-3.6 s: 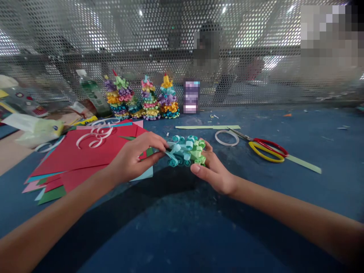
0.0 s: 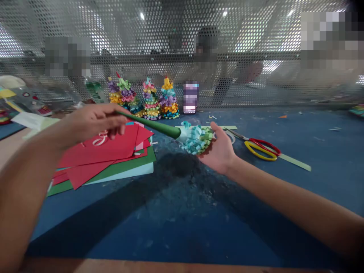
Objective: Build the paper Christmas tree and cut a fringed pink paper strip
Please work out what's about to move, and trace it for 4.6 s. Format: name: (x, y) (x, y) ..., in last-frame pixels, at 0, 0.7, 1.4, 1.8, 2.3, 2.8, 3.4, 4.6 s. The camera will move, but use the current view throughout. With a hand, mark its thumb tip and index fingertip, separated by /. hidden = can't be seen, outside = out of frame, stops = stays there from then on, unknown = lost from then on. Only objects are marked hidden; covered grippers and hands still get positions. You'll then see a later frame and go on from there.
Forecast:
green paper cone tree with blue and green curls: (183, 134) (184, 105) (171, 124) (172, 125) (198, 130) (203, 124) (200, 128) (197, 118)
right hand: (209, 122)/(191, 127) (214, 111)/(202, 122) (216, 137)/(215, 138) (224, 143)/(226, 140) (206, 128)/(206, 130) (207, 122)/(213, 127) (220, 108)/(219, 104) (207, 129)/(205, 117)

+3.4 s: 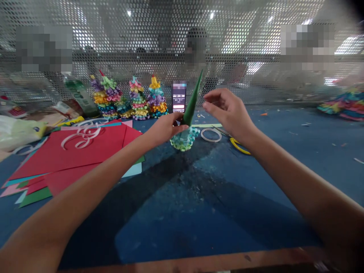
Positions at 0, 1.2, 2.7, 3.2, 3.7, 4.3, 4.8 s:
green paper cone tree with blue and green curls: (186, 127) (181, 118) (187, 112) (187, 111) (211, 122) (214, 119) (204, 130)
left hand: (188, 128)/(189, 122) (179, 110)/(181, 111) (192, 118)/(190, 102) (187, 116)/(192, 112) (199, 133)/(210, 132) (208, 126)/(212, 129) (204, 133)/(201, 135)
right hand: (202, 108)/(201, 104) (191, 128)/(188, 116) (193, 120)/(192, 114) (200, 118)/(195, 115) (218, 86)/(207, 97) (223, 80)/(221, 89) (205, 99)/(206, 102)

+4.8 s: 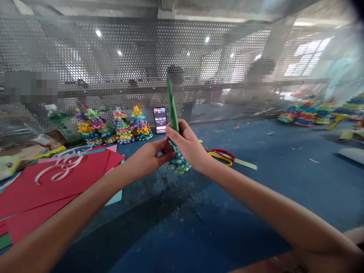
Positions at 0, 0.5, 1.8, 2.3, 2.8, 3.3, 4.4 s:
green paper cone tree with blue and green curls: (177, 150) (173, 158) (172, 155) stops
thin white tape roll: (189, 152) (189, 152) (189, 152) (189, 151) (179, 175) (178, 181) (182, 177)
left hand: (175, 154)/(174, 155) (167, 160)/(167, 162) (166, 159)/(163, 162) (170, 184)/(171, 186) (172, 185)/(175, 175) (173, 189)/(171, 180) (171, 191)/(175, 178)
right hand: (167, 128)/(170, 130) (166, 141)/(169, 142) (165, 146)/(163, 142) (202, 156)/(197, 157) (178, 183)/(184, 184) (181, 198)/(179, 199) (180, 194)/(181, 197)

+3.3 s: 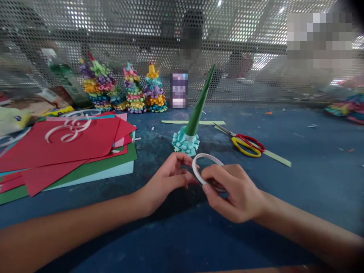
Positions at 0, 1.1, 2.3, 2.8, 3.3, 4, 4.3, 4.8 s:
green paper cone tree with blue and green curls: (189, 134) (189, 134) (189, 134) (189, 134) (186, 133) (185, 148) stops
thin white tape roll: (208, 168) (211, 164) (208, 169) (222, 137) (227, 138) stops
short piece of white tape: hidden hidden (205, 188) (182, 160) (176, 131) (193, 154) (183, 144) (187, 144)
left hand: (197, 175)/(194, 164) (194, 177)/(200, 163) (197, 224)/(197, 235) (176, 164)/(189, 155) (170, 149)/(171, 110) (180, 181)/(198, 129) (176, 155)/(183, 116) (170, 139)/(182, 117)
right hand: (206, 187)/(205, 188) (203, 182)/(205, 186) (215, 180)/(216, 191) (213, 136)/(212, 130) (190, 109)/(188, 97) (188, 118)/(183, 111) (196, 123)/(187, 108) (192, 149)/(195, 153)

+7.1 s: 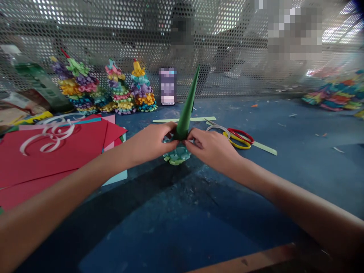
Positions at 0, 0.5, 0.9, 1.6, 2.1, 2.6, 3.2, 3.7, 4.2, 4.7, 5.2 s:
green paper cone tree with blue and green curls: (180, 140) (179, 141) (186, 128) (177, 111) (179, 103) (177, 117) (171, 122) (171, 122) (171, 121) (174, 119) (165, 144)
left hand: (179, 143)/(187, 132) (179, 144)/(186, 133) (180, 134)/(179, 117) (170, 116)/(165, 108) (157, 102)/(156, 105) (163, 114)/(163, 118) (157, 119)/(167, 113) (161, 119)/(169, 114) (161, 119)/(169, 116) (167, 116)/(170, 114) (164, 120)/(158, 129)
right hand: (187, 143)/(192, 145) (186, 143)/(184, 141) (203, 116)/(204, 132) (218, 100)/(194, 120) (194, 156)/(177, 130) (178, 178)/(171, 152) (175, 182)/(168, 154) (176, 182)/(168, 153) (177, 184)/(167, 151) (179, 185)/(170, 144) (196, 148)/(182, 136)

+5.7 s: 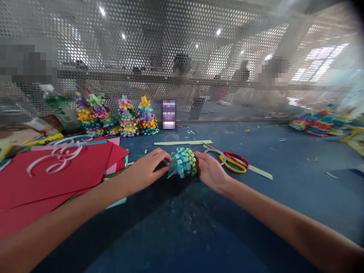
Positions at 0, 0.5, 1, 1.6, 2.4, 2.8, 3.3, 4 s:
left hand: (169, 168)/(170, 165) (169, 172)/(169, 169) (171, 173)/(170, 172) (170, 177)/(172, 173) (168, 174)/(169, 170) (167, 173)/(169, 171) (165, 171)/(167, 172) (164, 171)/(166, 172)
right hand: (194, 153)/(185, 158) (192, 156)/(189, 161) (194, 159)/(192, 162) (195, 161)/(195, 165) (193, 164)/(192, 168) (191, 164)/(191, 169) (190, 164)/(189, 165) (189, 168)/(185, 165)

